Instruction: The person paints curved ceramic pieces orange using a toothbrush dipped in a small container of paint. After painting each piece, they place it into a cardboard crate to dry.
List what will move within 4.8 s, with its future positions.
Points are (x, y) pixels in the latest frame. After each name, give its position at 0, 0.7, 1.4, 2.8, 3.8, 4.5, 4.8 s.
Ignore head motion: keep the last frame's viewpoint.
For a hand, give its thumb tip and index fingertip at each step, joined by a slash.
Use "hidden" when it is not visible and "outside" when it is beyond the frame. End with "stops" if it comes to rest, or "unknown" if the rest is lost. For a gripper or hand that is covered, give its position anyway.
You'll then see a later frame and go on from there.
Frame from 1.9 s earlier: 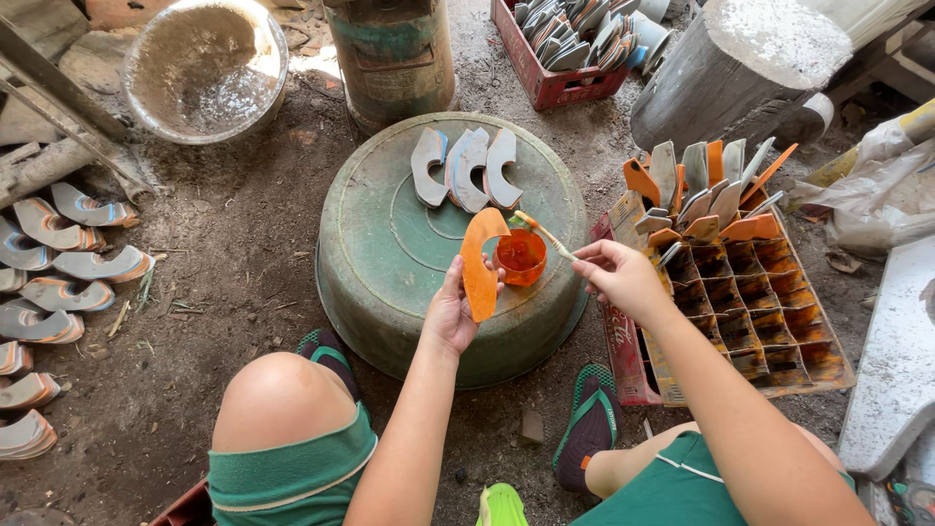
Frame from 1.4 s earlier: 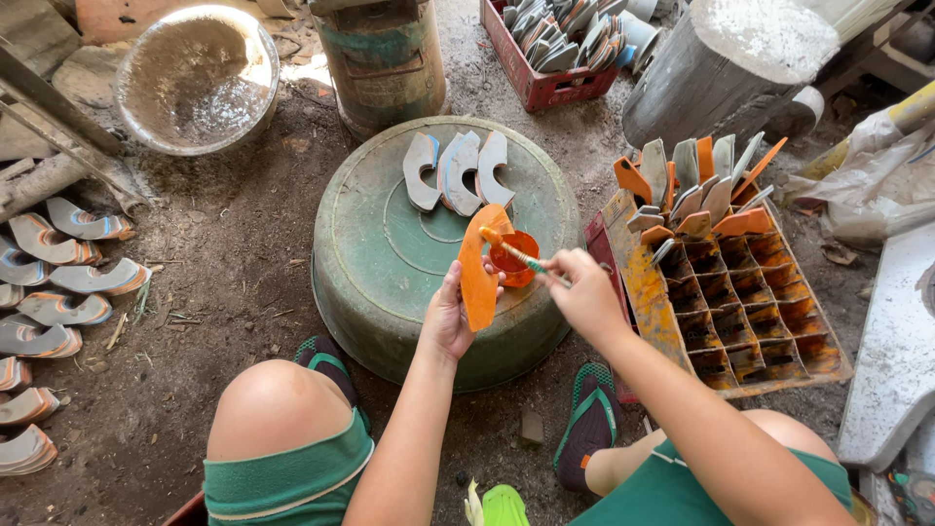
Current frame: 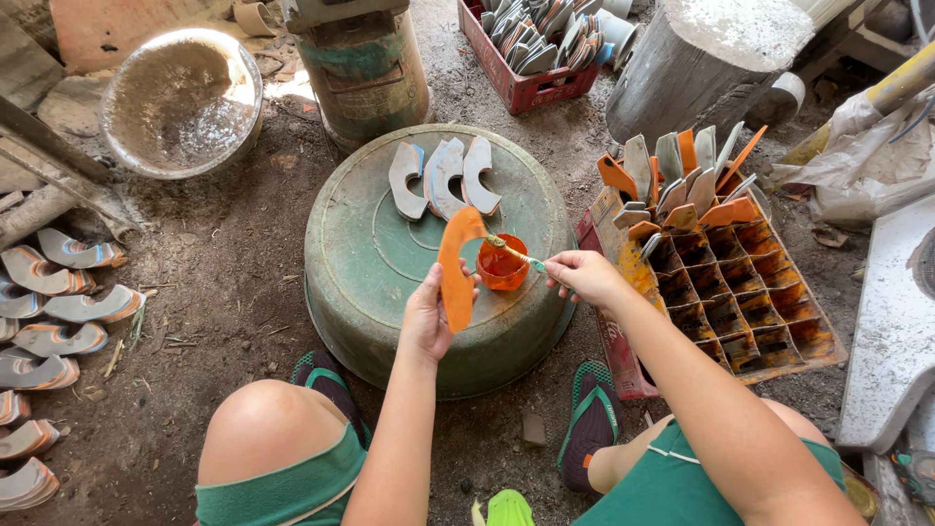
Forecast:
green and white toothbrush: (522, 257) (525, 234) (519, 242) (508, 244) (538, 211) (515, 239) (491, 259)
left hand: (434, 265)/(459, 263) (439, 268)/(470, 265) (434, 267)/(462, 263) (444, 271)/(471, 267) (412, 266)/(440, 262) (414, 270)/(444, 262) (425, 270)/(456, 263)
right hand: (550, 268)/(544, 273) (550, 254)/(546, 242) (543, 262)/(543, 257) (527, 266)/(531, 256) (576, 234)/(567, 234) (541, 262)/(537, 245) (525, 270)/(516, 254)

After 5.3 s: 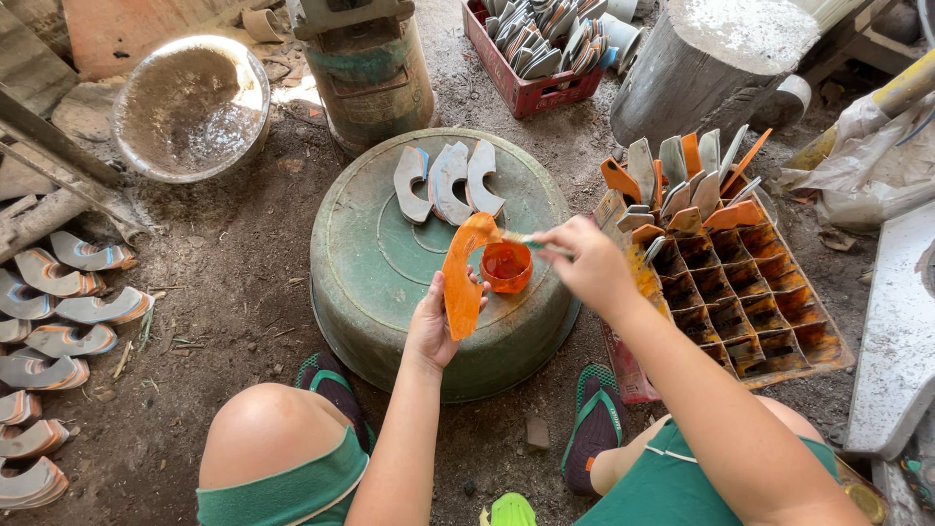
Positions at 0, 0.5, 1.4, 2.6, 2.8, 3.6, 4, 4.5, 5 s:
green and white toothbrush: (526, 241) (517, 261) (511, 248) (509, 264) (513, 265) (532, 269) stops
orange curved piece: (460, 275) (455, 272) (446, 267) (508, 239) (589, 242) (678, 259) (675, 266) (670, 275) (677, 276)
left hand: (436, 271)/(468, 267) (430, 272)/(463, 266) (422, 270)/(449, 262) (490, 237)/(497, 238) (577, 231)/(576, 245) (670, 267)/(637, 270) (663, 270)/(639, 255) (674, 266)/(652, 260) (667, 275)/(660, 258)
right hand: (539, 255)/(535, 242) (545, 269)/(542, 276) (547, 269)/(541, 260) (518, 262)/(522, 253) (609, 234)/(614, 217) (760, 242)/(770, 233) (751, 240)/(757, 232) (747, 240)/(753, 232) (742, 240)/(746, 238)

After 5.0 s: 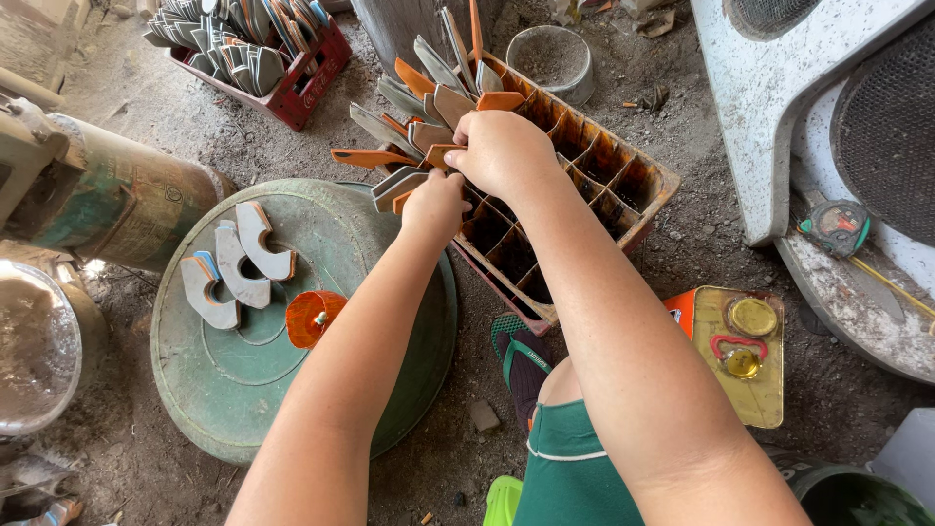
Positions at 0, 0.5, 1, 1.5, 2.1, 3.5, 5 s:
orange curved piece: (462, 211) (460, 213) (458, 212) (452, 187) (450, 190) (443, 207) (431, 207)
left hand: (467, 205)/(452, 192) (465, 193)/(448, 206) (401, 170)/(396, 164) (149, 333)/(146, 317) (317, 264)/(321, 247) (387, 221)/(386, 205) (311, 229)/(305, 208)
right hand: (450, 161)/(463, 150) (447, 164)/(461, 151) (455, 167)/(465, 149) (469, 186)/(464, 173) (458, 179)/(461, 172) (446, 195)/(442, 193) (413, 191)/(421, 178)

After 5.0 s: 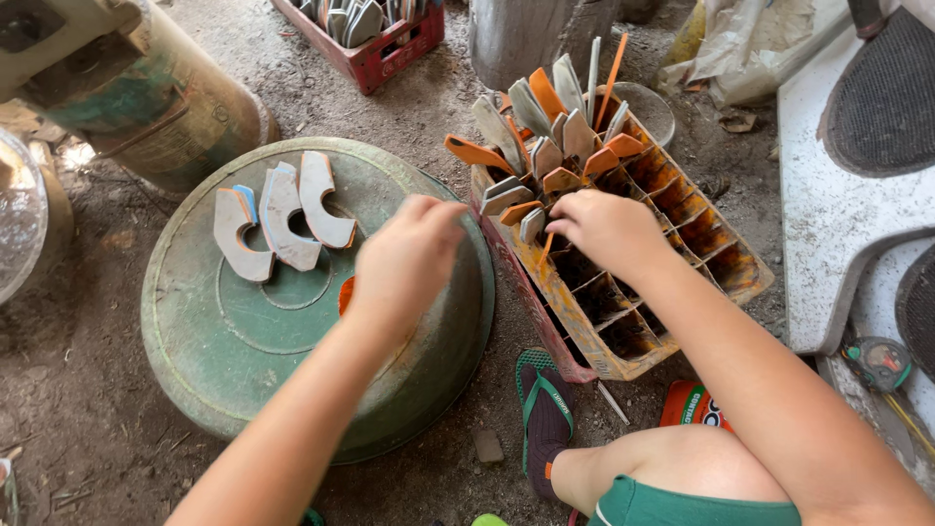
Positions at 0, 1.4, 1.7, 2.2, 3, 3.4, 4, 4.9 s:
gray curved piece: hidden hidden hidden hidden (288, 327) (248, 364) (226, 388) (183, 304)
gray and orange curved pieces: hidden hidden hidden hidden (290, 334) (275, 349) (265, 388) (289, 426)
stack of gray and blue curved pieces: (232, 235) (246, 243) (262, 238) (263, 234) (241, 246) stops
left hand: (457, 235)/(460, 213) (224, 308)/(220, 305) (236, 299)/(233, 297) (245, 292)/(243, 289) (307, 334)/(324, 343) (260, 379)/(270, 379) (252, 412)/(231, 408) (193, 322)/(191, 302)
right hand: (551, 228)/(559, 217) (256, 270)/(267, 230) (275, 260)/(281, 228) (275, 265)/(280, 227) (306, 369)/(306, 346) (309, 371)/(305, 343) (310, 391)/(280, 382) (249, 339)/(208, 295)

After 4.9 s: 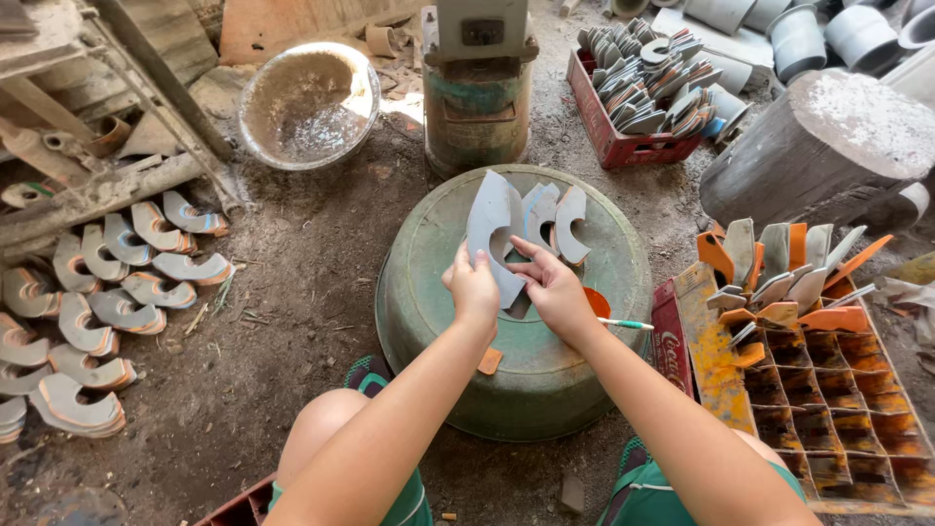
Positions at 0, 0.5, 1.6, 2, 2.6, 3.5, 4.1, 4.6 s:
green and white toothbrush: (617, 323) (617, 323) (617, 323) (617, 323) (617, 323) (597, 312) (616, 307) (660, 297)
gray curved piece: (486, 234) (516, 228) (571, 241) (569, 243) (601, 241) (524, 258) (531, 271) (527, 279)
left hand: (480, 249)/(478, 236) (514, 244)/(511, 227) (550, 235)/(574, 232) (542, 232)/(571, 232) (578, 274)/(590, 243) (514, 255)/(531, 265) (522, 268)/(536, 278) (511, 278)/(528, 284)
right hand: (521, 280)/(512, 237) (595, 221)/(584, 224) (613, 221)/(606, 217) (606, 224)/(599, 221) (625, 221)/(597, 219) (610, 331)/(627, 316) (639, 306)/(635, 305) (686, 319)/(686, 304)

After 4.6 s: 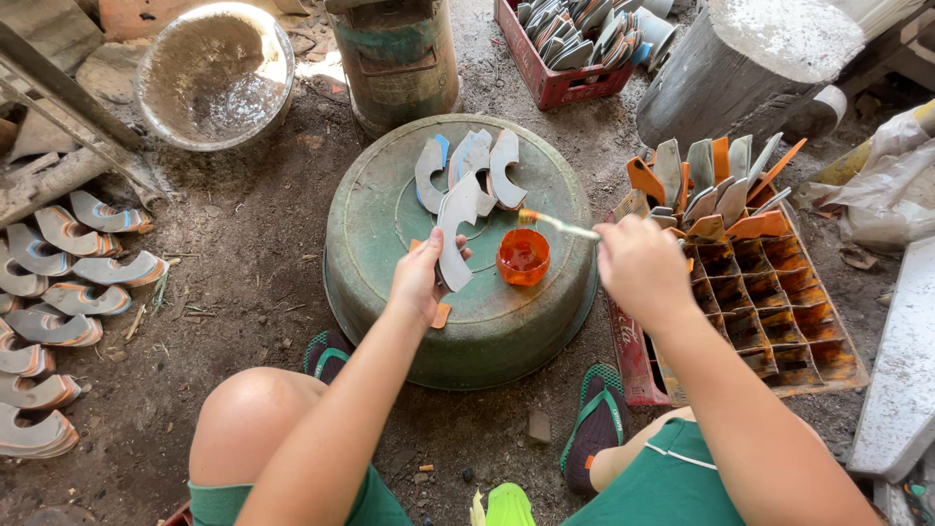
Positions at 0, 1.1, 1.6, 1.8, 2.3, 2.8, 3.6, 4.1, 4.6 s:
green and white toothbrush: (564, 226) (553, 256) (558, 249) (560, 224) (542, 250) (542, 245) (597, 201) (547, 237) (557, 253)
gray curved piece: (453, 231) (457, 212) (457, 216) (457, 217) (456, 222) (452, 227) (446, 221) (452, 224) (455, 223)
left hand: (435, 231)/(455, 236) (440, 212)/(464, 216) (439, 216)/(459, 217) (437, 215)/(457, 217) (438, 221)/(457, 223) (435, 227)/(453, 230) (423, 220)/(448, 222) (432, 224)/(457, 226) (432, 225)/(458, 226)
right hand: (602, 248)/(602, 234) (576, 283)/(586, 275) (576, 263)/(595, 266) (589, 252)/(604, 254) (574, 273)/(572, 262) (574, 270)/(575, 261) (619, 238)/(611, 227) (585, 260)/(583, 245) (581, 268)/(565, 272)

